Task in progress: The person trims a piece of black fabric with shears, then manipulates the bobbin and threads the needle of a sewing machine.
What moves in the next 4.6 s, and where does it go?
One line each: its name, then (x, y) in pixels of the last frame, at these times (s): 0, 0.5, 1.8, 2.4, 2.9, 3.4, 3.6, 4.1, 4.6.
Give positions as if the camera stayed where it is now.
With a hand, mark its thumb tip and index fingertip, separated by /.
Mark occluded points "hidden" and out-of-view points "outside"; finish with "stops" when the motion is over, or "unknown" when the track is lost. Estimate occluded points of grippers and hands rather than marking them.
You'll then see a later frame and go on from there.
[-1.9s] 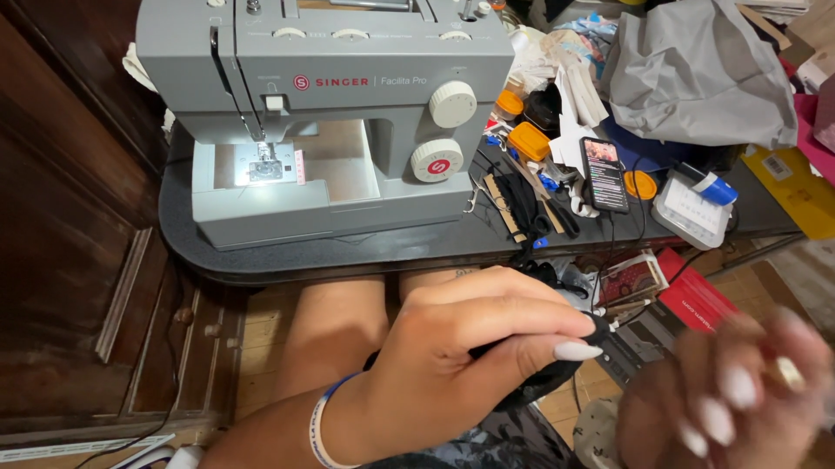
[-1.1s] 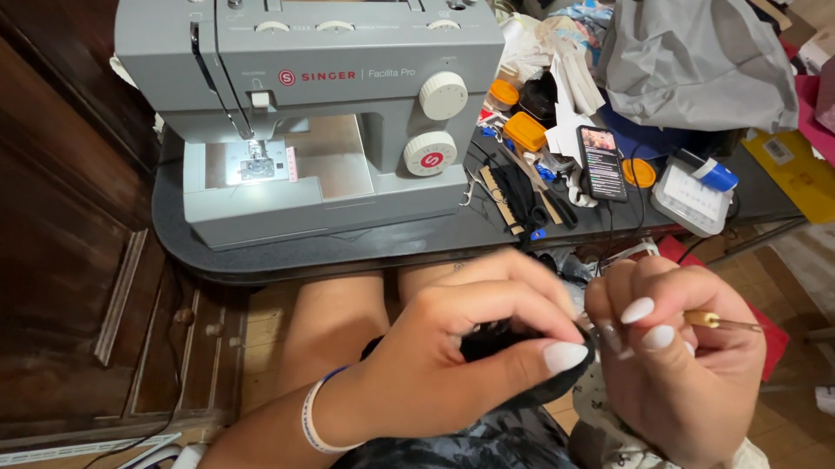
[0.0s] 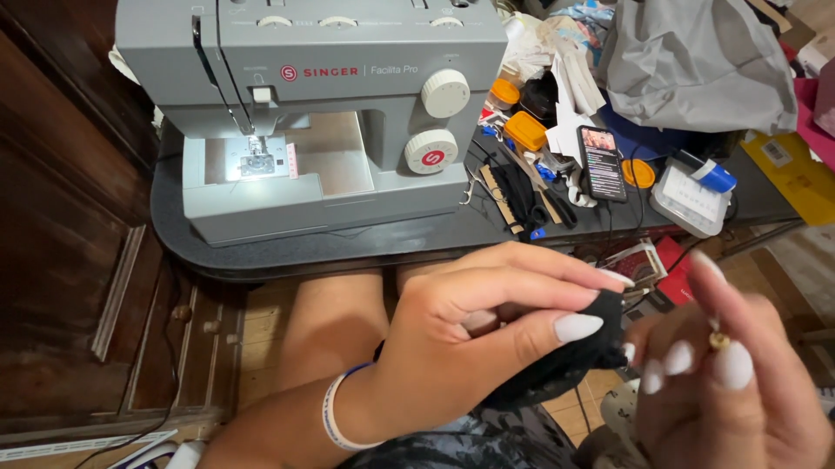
yellow-handled seam ripper: (719, 341) (678, 384) (672, 381) (671, 388) (662, 371) (661, 363) (678, 368) (664, 373) (664, 377)
left hand: (584, 325)/(596, 311) (579, 341)/(604, 328) (570, 341)/(605, 330) (574, 341)/(604, 331) (565, 335)/(598, 325) (563, 340)/(599, 329) (558, 335)/(598, 329) (554, 332)/(595, 327) (554, 341)/(600, 330)
right hand: (721, 355)/(709, 268) (702, 402)/(691, 362) (704, 398)/(685, 361) (714, 414)/(675, 367) (697, 391)/(681, 360) (697, 384)/(683, 353) (717, 393)/(695, 356) (701, 397)/(685, 371) (701, 399)/(689, 375)

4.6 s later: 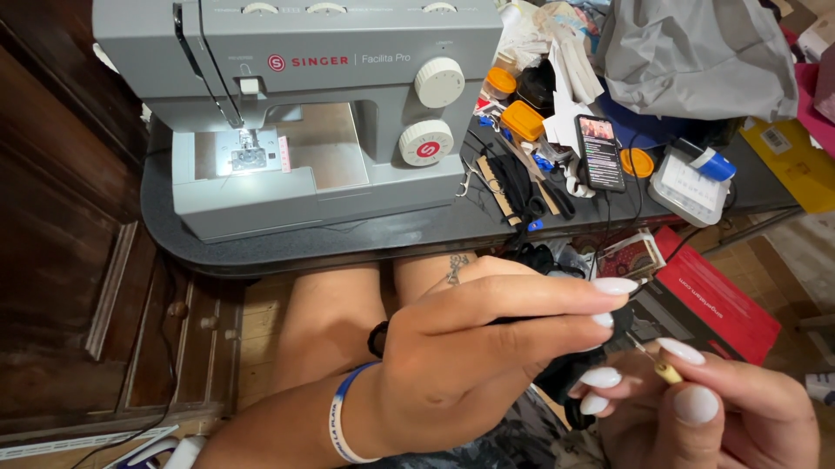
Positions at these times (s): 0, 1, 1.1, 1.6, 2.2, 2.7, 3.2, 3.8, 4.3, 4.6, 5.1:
black fabric garment: (570, 371) (573, 378) (574, 379) (545, 371) (488, 340) (442, 269) (413, 243) (419, 224) (422, 233) (421, 230) (439, 196)
yellow-handled seam ripper: (667, 373) (769, 373) (771, 350) (696, 293) hidden hidden hidden (491, 165) stops
small silver scissors: (468, 175) (468, 175) (468, 175) (468, 175) (468, 175) (468, 175) (468, 175) (484, 191) (484, 191) (492, 189) (515, 248)
left hand: (554, 342)/(602, 330) (567, 339)/(599, 322) (576, 339)/(598, 323) (560, 328)/(583, 327) (510, 290)/(525, 289) (435, 232)/(443, 235) (420, 212)/(427, 210) (414, 215)/(420, 213) (418, 218)/(423, 216) (424, 214)/(429, 209) (432, 208)/(453, 201)
right hand: (705, 396)/(692, 371) (795, 405)/(780, 347) (790, 375)/(784, 300) (699, 313)/(688, 283) (537, 177)/(542, 174) (472, 196)/(478, 195) (486, 172)/(502, 171) (489, 205)/(508, 195) (500, 207)/(507, 199) (508, 200)/(508, 187) (487, 286)/(548, 246)

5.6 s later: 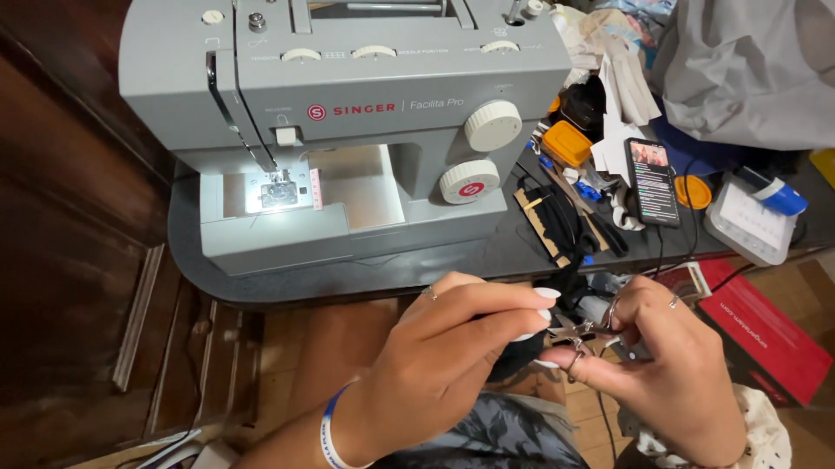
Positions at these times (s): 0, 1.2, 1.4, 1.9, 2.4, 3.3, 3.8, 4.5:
black fabric garment: (519, 352) (531, 370) (529, 372) (520, 381) (507, 389) (506, 389) (512, 387) (485, 350)
small silver scissors: (581, 334) (608, 361) (588, 360) (588, 365) (588, 375) (588, 372) (642, 312) (543, 199)
left hand: (506, 326)/(541, 321) (538, 339)/(561, 334) (536, 340)/(564, 337) (551, 354)/(564, 360) (552, 361)/(561, 372) (552, 359)/(557, 372) (554, 355)/(565, 366) (507, 301)/(522, 305)
right hand: (552, 356)/(629, 342) (568, 394)/(623, 354) (557, 415)/(611, 361) (561, 410)/(629, 374) (571, 429)/(627, 379) (567, 416)/(633, 375) (590, 331)/(625, 330) (543, 225)/(556, 216)

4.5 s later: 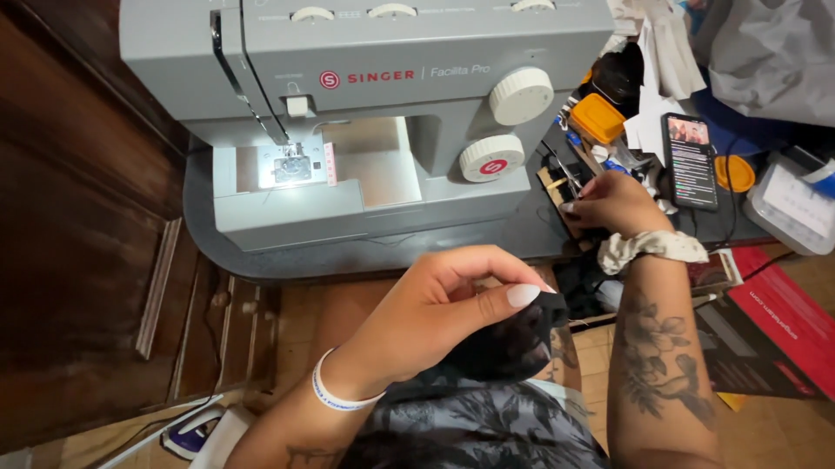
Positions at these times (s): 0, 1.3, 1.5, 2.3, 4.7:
black fabric garment: (506, 343) (281, 309) (288, 312) (278, 318) (303, 296)
small silver scissors: (569, 180) (542, 214) stops
left hand: (532, 293)/(548, 297) (239, 230)/(243, 225) (263, 206)/(262, 195) (289, 136)/(291, 116) (262, 115)/(285, 68)
right hand: (567, 207)/(582, 199) (386, 293)/(381, 298) (365, 291)/(359, 295) (346, 303)/(346, 313) unknown

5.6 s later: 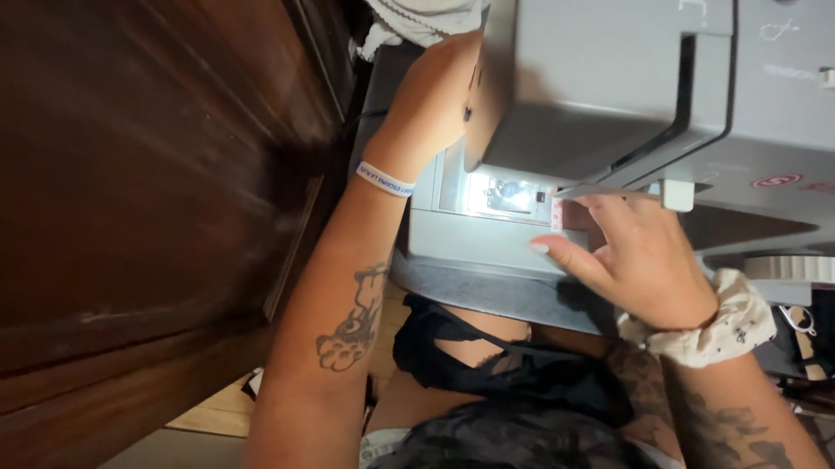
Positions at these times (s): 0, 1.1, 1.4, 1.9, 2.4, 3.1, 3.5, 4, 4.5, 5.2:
clear plastic bobbin cover: (510, 195) (510, 195) (510, 195) (548, 203) hidden hidden hidden (603, 192) stops
bobbin with black thread: (510, 191) (510, 191) (510, 191) (510, 191) (510, 191) (510, 191) (512, 194) (631, 461) outside outside
left hand: (442, 87)/(485, 66) (349, 200)/(355, 202) (363, 205)/(372, 208) (370, 223)/(379, 225) (381, 238)/(391, 229) (386, 245)/(396, 238) (385, 250)/(396, 242) (506, 379)/(521, 364) outside outside
right hand: (540, 252)/(573, 213) (561, 207)/(571, 243) (530, 199)/(546, 238) (574, 195)/(575, 232) (609, 192)/(616, 212) (503, 217)/(523, 199) (521, 215)/(542, 221) outside/(642, 441) outside outside

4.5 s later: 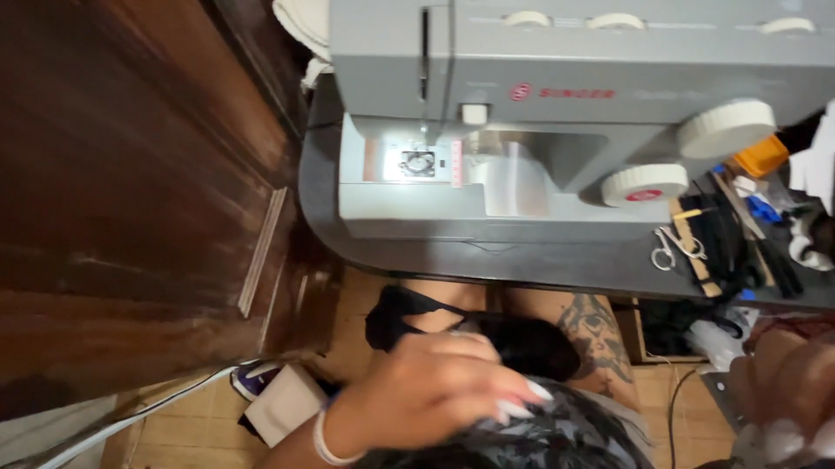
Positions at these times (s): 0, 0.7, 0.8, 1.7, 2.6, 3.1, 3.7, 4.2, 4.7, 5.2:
small silver scissors: (675, 246) (675, 246) (675, 246) (675, 246) (661, 242) (676, 239) (677, 434) (679, 407) (684, 401) (766, 368)
bobbin with black thread: (566, 348) (721, 410) (737, 421) (730, 387) (654, 364) (651, 343) (682, 380) (703, 403) (711, 405) (697, 373)
left hand: (504, 400)/(531, 393) (703, 444)/(763, 381) (729, 434)/(771, 392) (713, 401)/(723, 367) (650, 382)/(648, 341) (635, 358)/(642, 317) (658, 388)/(662, 350) (676, 419)/(682, 375) (681, 421)/(687, 377) (680, 385)/(683, 354)
right hand: outside/(809, 444) (728, 408)/(711, 370) (740, 409)/(722, 381) (756, 386)/(753, 383) (662, 260)/(683, 250) (692, 265)/(702, 250) (622, 444)/(706, 448) (632, 420)/(726, 445) (638, 417)/(726, 444) (696, 376)/(725, 381)

